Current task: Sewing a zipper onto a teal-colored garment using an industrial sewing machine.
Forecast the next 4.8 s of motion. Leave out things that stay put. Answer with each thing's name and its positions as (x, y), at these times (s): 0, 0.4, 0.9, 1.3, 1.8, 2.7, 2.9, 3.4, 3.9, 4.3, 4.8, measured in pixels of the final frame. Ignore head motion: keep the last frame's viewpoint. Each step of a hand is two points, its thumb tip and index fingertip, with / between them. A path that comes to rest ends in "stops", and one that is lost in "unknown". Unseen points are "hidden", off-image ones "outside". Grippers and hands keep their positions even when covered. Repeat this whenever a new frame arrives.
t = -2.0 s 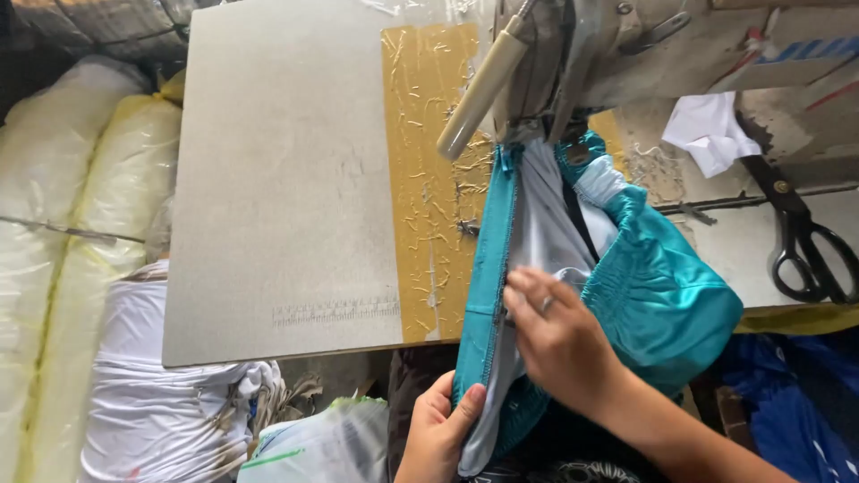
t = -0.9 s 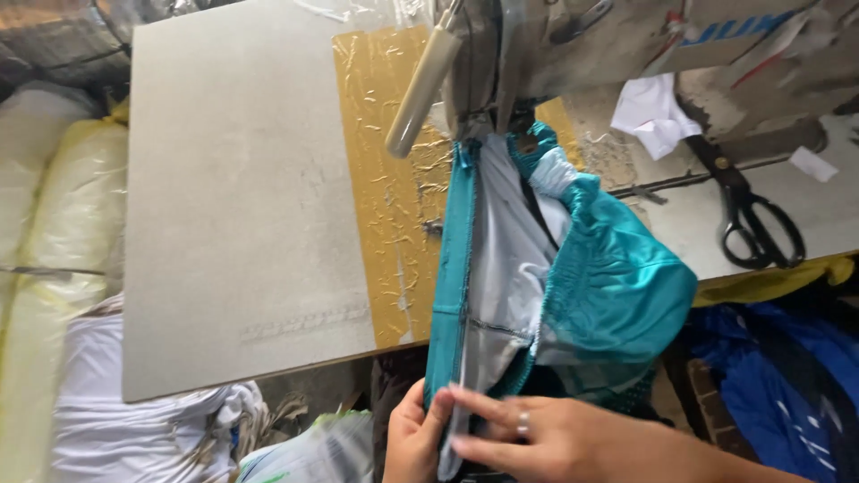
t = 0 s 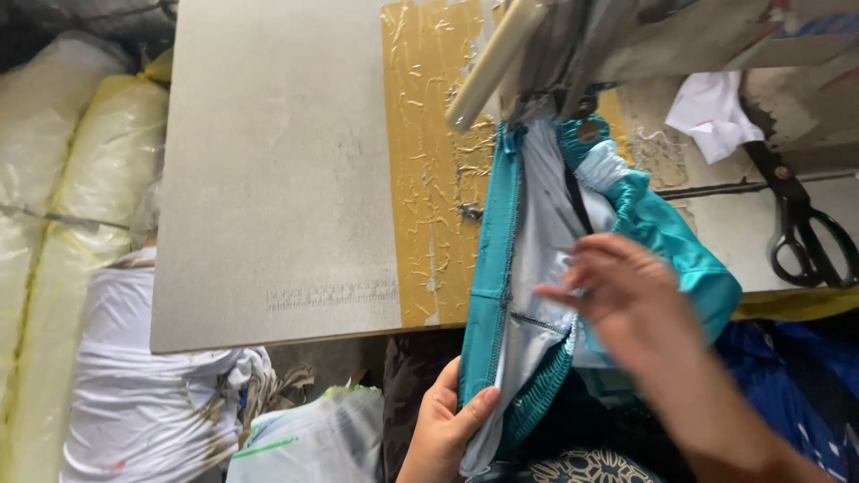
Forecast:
small grey tag: hidden (516, 290) (548, 282) (526, 268) (512, 298) (503, 323) (506, 330) (503, 335) stops
left hand: (495, 389)/(495, 355) (469, 374)/(477, 374) (460, 372)/(461, 380) (473, 370)/(473, 377) (473, 375)/(474, 382) (479, 388)/(479, 355) stops
right hand: (583, 258)/(582, 244) (526, 304)/(524, 296) (549, 288)/(550, 278) (530, 283)/(530, 274) (517, 306)/(522, 295) (504, 321)/(499, 316) (503, 325)/(498, 323) (502, 332)/(497, 330) stops

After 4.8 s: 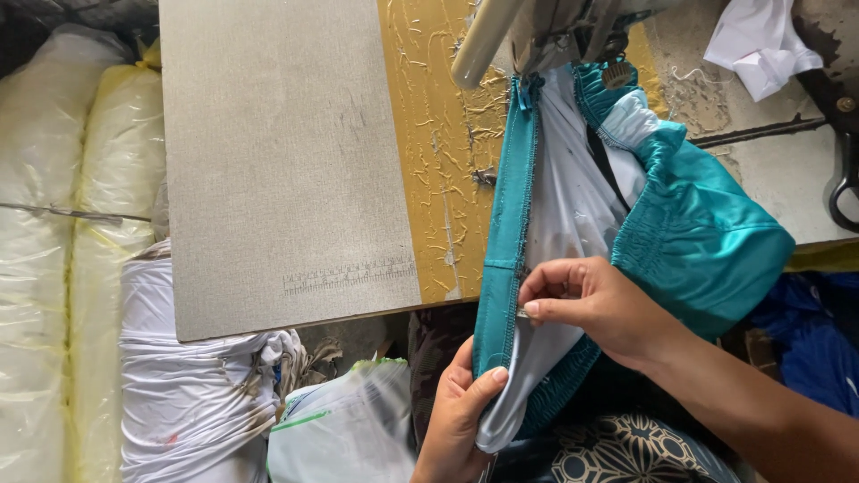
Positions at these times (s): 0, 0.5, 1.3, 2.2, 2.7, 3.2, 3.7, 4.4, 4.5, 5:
small grey tag: (525, 314) (527, 322) (529, 330) (529, 340) (528, 345) (528, 355) hidden hidden hidden hidden
left hand: (506, 369)/(510, 332) (514, 373)/(517, 351) (519, 385)/(517, 366) (522, 389)/(519, 367) (521, 390)/(520, 365) (522, 391)/(521, 364) (525, 394)/(521, 379) stops
right hand: (523, 311)/(520, 307) (526, 319)/(526, 317) (530, 330)/(529, 328) (528, 339)/(530, 339) (528, 346)/(527, 342) (528, 354)/(528, 352) (528, 300)/(528, 299) (517, 315)/(513, 310) (517, 317)/(513, 315) (516, 320)/(509, 317)

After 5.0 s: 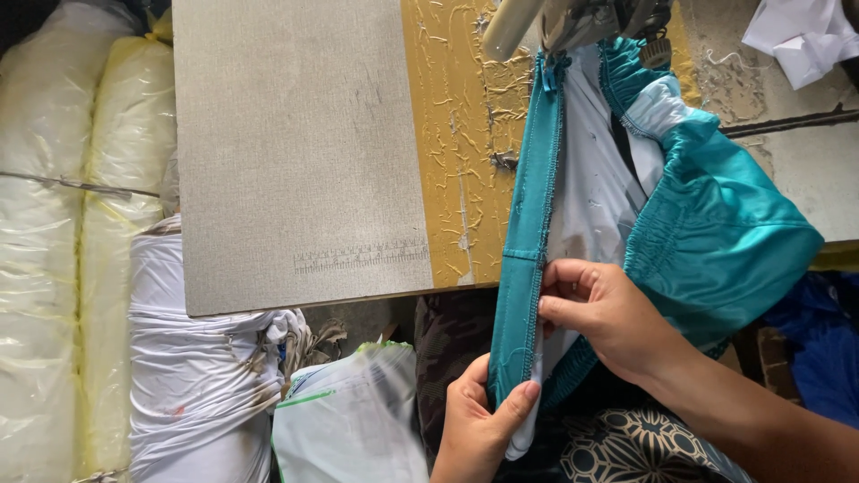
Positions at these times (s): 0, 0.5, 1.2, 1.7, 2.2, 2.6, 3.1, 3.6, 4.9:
left hand: (535, 384)/(530, 364) (537, 384)/(533, 367) (538, 384)/(533, 366) (539, 386)/(536, 366) (538, 388)/(533, 366) (528, 387)/(533, 367) (532, 396)/(530, 401) (535, 401)/(535, 379) (536, 404)/(537, 386)
right hand: (530, 307)/(524, 304) (536, 292)/(530, 289) (532, 307)/(521, 299) (532, 293)/(522, 285) (528, 324)/(509, 317) (522, 335)/(511, 329) (523, 331)/(510, 325) (524, 360)/(512, 358) (529, 355)/(516, 355)

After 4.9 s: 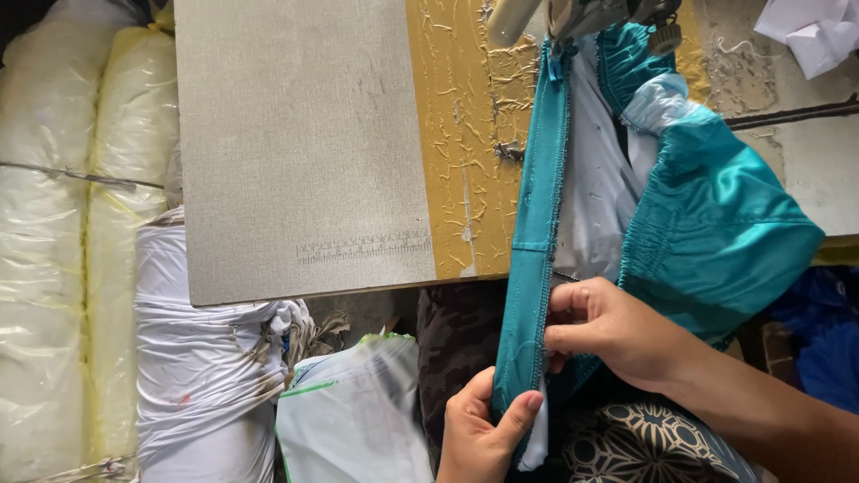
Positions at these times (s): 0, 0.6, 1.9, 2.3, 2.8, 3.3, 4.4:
left hand: (538, 393)/(540, 375) (542, 394)/(543, 388) (553, 415)/(545, 394) (552, 418)/(544, 395) (561, 431)/(545, 399) (564, 430)/(545, 396) (500, 374)/(522, 383)
right hand: (533, 344)/(519, 345) (545, 345)/(547, 348) (546, 387)/(547, 390) (545, 402)/(551, 407) (545, 402)/(549, 409) (545, 398)/(552, 406) (549, 323)/(536, 324)

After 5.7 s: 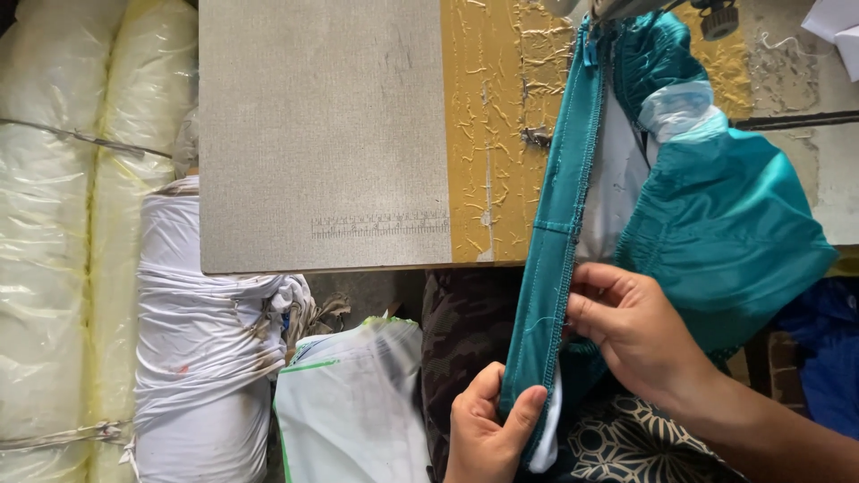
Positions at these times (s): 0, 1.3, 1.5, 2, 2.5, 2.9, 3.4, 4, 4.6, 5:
left hand: (543, 387)/(522, 409) (549, 401)/(527, 415) stops
right hand: (557, 300)/(546, 288) (555, 328)/(541, 327) (556, 314)/(544, 312) (546, 342)/(537, 344) (557, 315)/(539, 308) (551, 317)/(537, 311) (562, 309)/(546, 303) (556, 317)/(544, 315) (552, 355)/(540, 359) (554, 342)/(541, 345)

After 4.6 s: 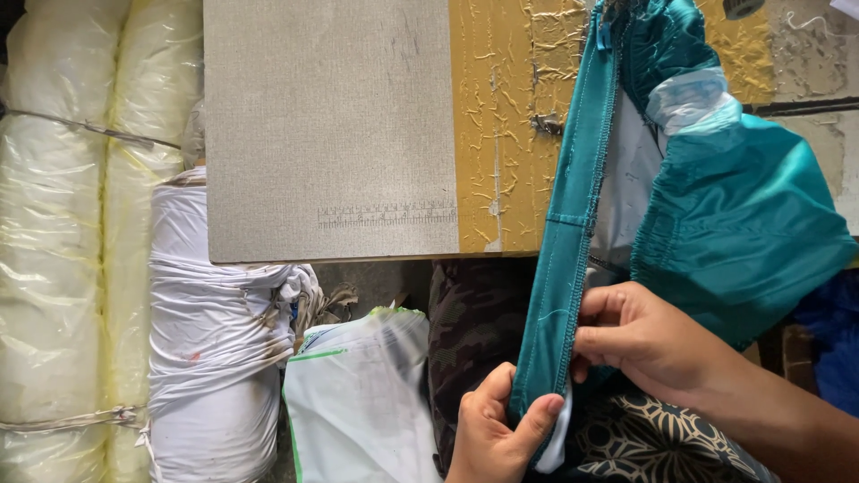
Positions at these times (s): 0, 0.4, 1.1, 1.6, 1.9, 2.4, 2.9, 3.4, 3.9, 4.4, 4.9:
teal garment with white lining: (658, 208) (656, 208) (658, 208) (656, 209) (656, 208) (663, 220) (669, 221) (655, 216) stops
left hand: (558, 398)/(538, 410) (559, 397)/(536, 409) (560, 397)/(563, 382) (559, 397)/(562, 376) (559, 397)/(537, 355) (524, 373)/(546, 338) (529, 368)/(545, 355) (554, 388)/(537, 373) (562, 396)/(536, 389) (530, 385)/(526, 388) (541, 390)/(527, 395)
right hand: (558, 346)/(547, 350) (561, 332)/(548, 336) (563, 354)/(545, 350) (566, 360)/(549, 350) (549, 342)/(531, 346) (567, 345)/(552, 349) (583, 349)/(571, 355) (552, 326)/(543, 329) (555, 333)/(547, 331) (552, 345)/(540, 346) (554, 345)/(545, 345)

